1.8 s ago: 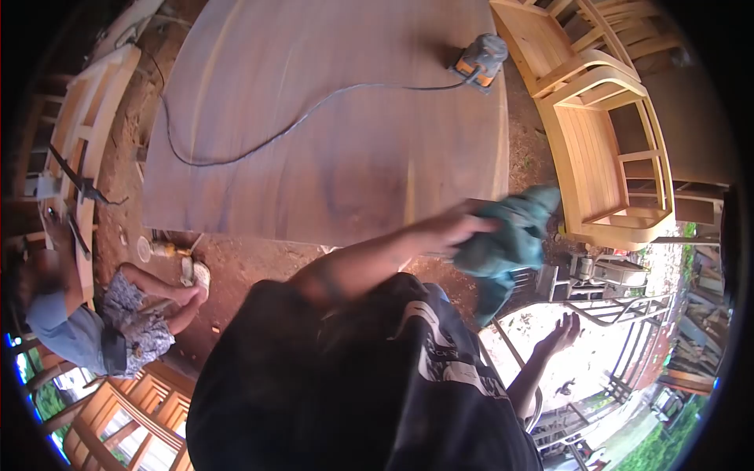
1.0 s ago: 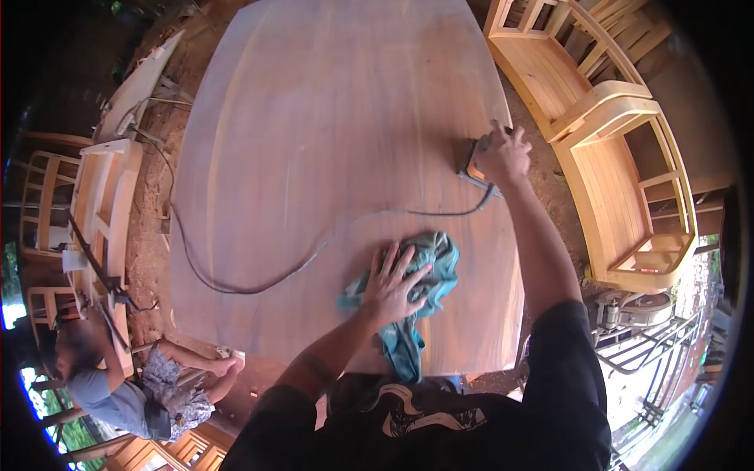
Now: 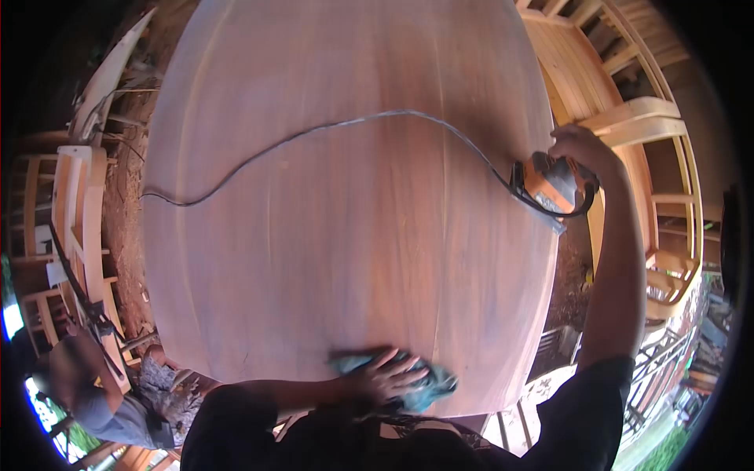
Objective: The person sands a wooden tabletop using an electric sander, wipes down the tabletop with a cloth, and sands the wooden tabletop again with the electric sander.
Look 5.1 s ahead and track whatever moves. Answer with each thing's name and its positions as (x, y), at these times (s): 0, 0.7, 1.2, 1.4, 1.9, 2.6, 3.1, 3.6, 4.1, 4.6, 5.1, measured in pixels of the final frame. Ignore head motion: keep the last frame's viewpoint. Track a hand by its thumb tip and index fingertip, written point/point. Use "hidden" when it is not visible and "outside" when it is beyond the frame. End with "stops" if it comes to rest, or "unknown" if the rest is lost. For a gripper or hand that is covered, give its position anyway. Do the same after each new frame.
teal cloth: (404, 377) (354, 72) (379, 394) (339, 395) (294, 136) (304, 143) (286, 382) (273, 176) (277, 91) (271, 386) (355, 396)
gray and orange electric sander: (549, 185) (547, 194) (540, 187) (548, 203) (542, 203) stops
left hand: (404, 394)/(426, 377) (362, 67)/(359, 49) (378, 408)/(390, 393) (336, 405)/(351, 398) (307, 126)/(324, 106) (319, 136)/(320, 114) (292, 391)/(297, 379) (276, 160)/(274, 145) (274, 75)/(267, 68) (271, 380)/(265, 369) (375, 407)/(371, 398)
right hand: (554, 155)/(550, 140) (551, 166)/(558, 145) (542, 179)/(567, 153) (502, 203)/(533, 170) (427, 235)/(449, 202) (437, 236)/(451, 205) (437, 239)/(453, 215) (434, 233)/(450, 202) (433, 233)/(449, 204) (374, 285)/(393, 256) (430, 424)/(446, 414)

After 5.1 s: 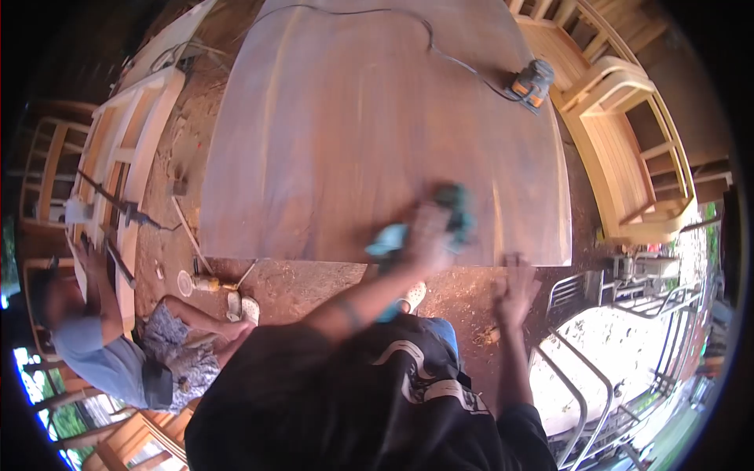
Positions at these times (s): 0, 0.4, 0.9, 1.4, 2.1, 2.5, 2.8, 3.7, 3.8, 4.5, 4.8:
teal cloth: (426, 231) (350, 230) (302, 148) (317, 36) (271, 120) (248, 224) (225, 223) (275, 55) (265, 74) (208, 237) (222, 168)
left hand: (446, 244)/(442, 229) (360, 242)/(359, 219) (321, 143)/(318, 121) (322, 19)/(318, 15) (279, 101)/(263, 92) (253, 214)/(236, 204) (239, 214)/(221, 206) (276, 41)/(267, 38) (266, 59)/(257, 54) (204, 227)/(192, 225) (219, 148)/(206, 147)
right hand: (498, 279)/(510, 264) (446, 240)/(469, 215) (361, 129)/(370, 103) (355, 82)/(365, 61) (359, 83)/(367, 63) stops

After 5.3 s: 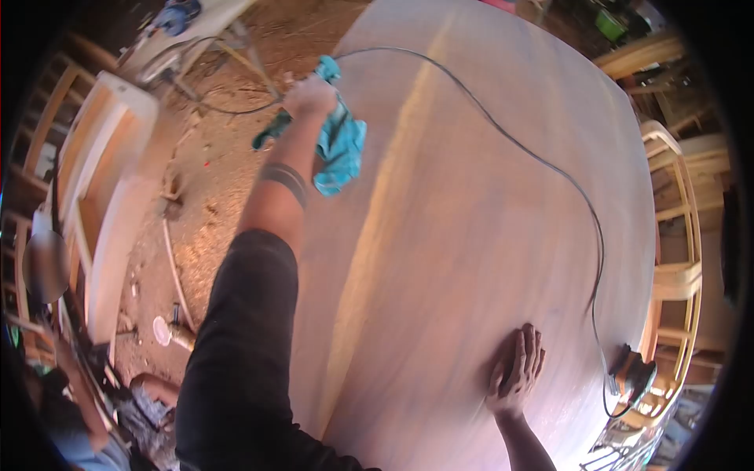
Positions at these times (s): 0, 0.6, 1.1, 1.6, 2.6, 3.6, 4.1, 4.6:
teal cloth: (329, 130) (342, 196) (340, 89) (421, 253) outside (326, 466) outside outside
left hand: (321, 86)/(312, 82) (383, 195)/(381, 174) (369, 74)/(359, 62) (433, 262)/(462, 249) outside (332, 465)/(338, 459) outside outside
right hand: (501, 363)/(523, 332) (500, 365)/(523, 334) (501, 363)/(524, 333) (503, 368)/(528, 335) outside outside outside outside

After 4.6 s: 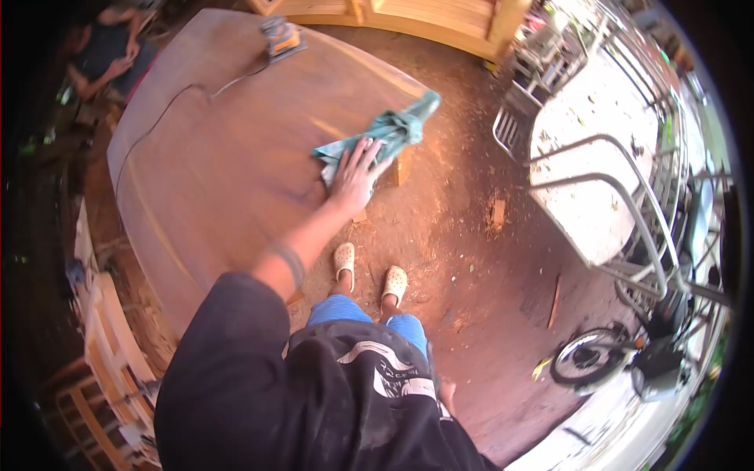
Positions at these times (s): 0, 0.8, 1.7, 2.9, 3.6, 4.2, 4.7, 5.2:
teal cloth: (379, 139) (359, 163) (402, 88) (253, 275) (203, 351) (210, 386) (180, 333) (163, 298)
left hand: (369, 179)/(389, 161) (357, 188)/(357, 163) (417, 148)/(405, 118) (279, 279)/(252, 258) (212, 365)/(197, 358) (210, 381)/(206, 383) (188, 343)/(170, 351) (161, 278)/(150, 282)
right hand: (439, 373)/(436, 379) (385, 125)/(413, 112) (415, 67)/(409, 73) (282, 282)/(242, 264) (272, 247)/(250, 225) (305, 189)/(299, 157) (295, 193)/(285, 170) (320, 141)/(327, 115)

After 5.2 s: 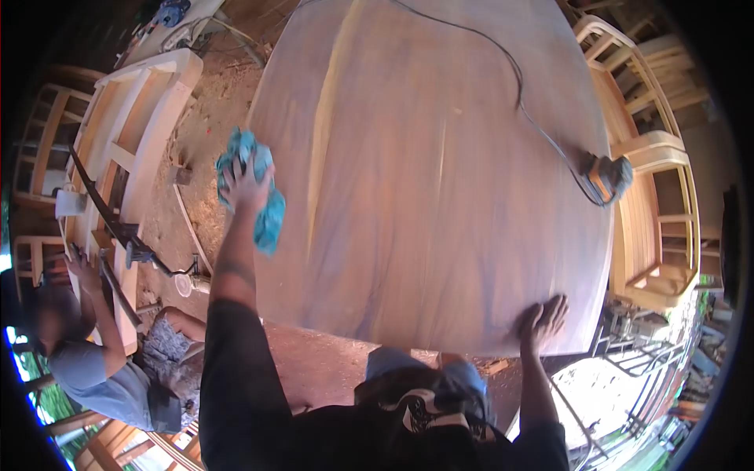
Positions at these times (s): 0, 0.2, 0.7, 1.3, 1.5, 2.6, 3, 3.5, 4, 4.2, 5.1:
teal cloth: (251, 186) (299, 108) (490, 224) (485, 327) (371, 279) (599, 369) (489, 364) hidden outside outside outside
left hand: (274, 167)/(253, 150) (342, 88)/(320, 73) (493, 247)/(497, 218) (472, 353)/(483, 330) (381, 312)/(373, 289) (597, 347)/(602, 349) (465, 366)/(481, 352) unknown
right hand: (541, 305)/(562, 296) (541, 304)/(562, 294) (544, 306)/(561, 296) (543, 304)/(563, 294) (541, 303)/(561, 294) (539, 418)/(539, 415) (538, 367)/(543, 357) (511, 410)/(507, 409) outside outside outside

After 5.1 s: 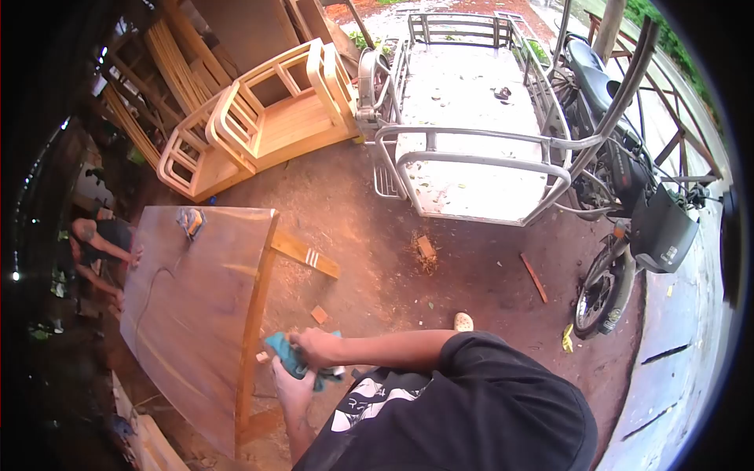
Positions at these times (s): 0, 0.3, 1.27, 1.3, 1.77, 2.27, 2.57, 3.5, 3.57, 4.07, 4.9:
teal cloth: (299, 358) (366, 317) hidden hidden (405, 258) (236, 298) (440, 187) (260, 318) (270, 324) (179, 389) (363, 323)
left hand: (315, 367)/(285, 354) (321, 352)/(311, 344) unknown
right hand: (305, 355)/(293, 343) (322, 340)/(317, 331) (455, 299)/(455, 287) (472, 294)/(473, 282) (512, 409)/(510, 409) (529, 371)/(526, 372) (511, 336)/(512, 333) (275, 309)/(263, 299) (267, 317)/(256, 305) (378, 298)/(382, 269) (464, 327)/(468, 313)

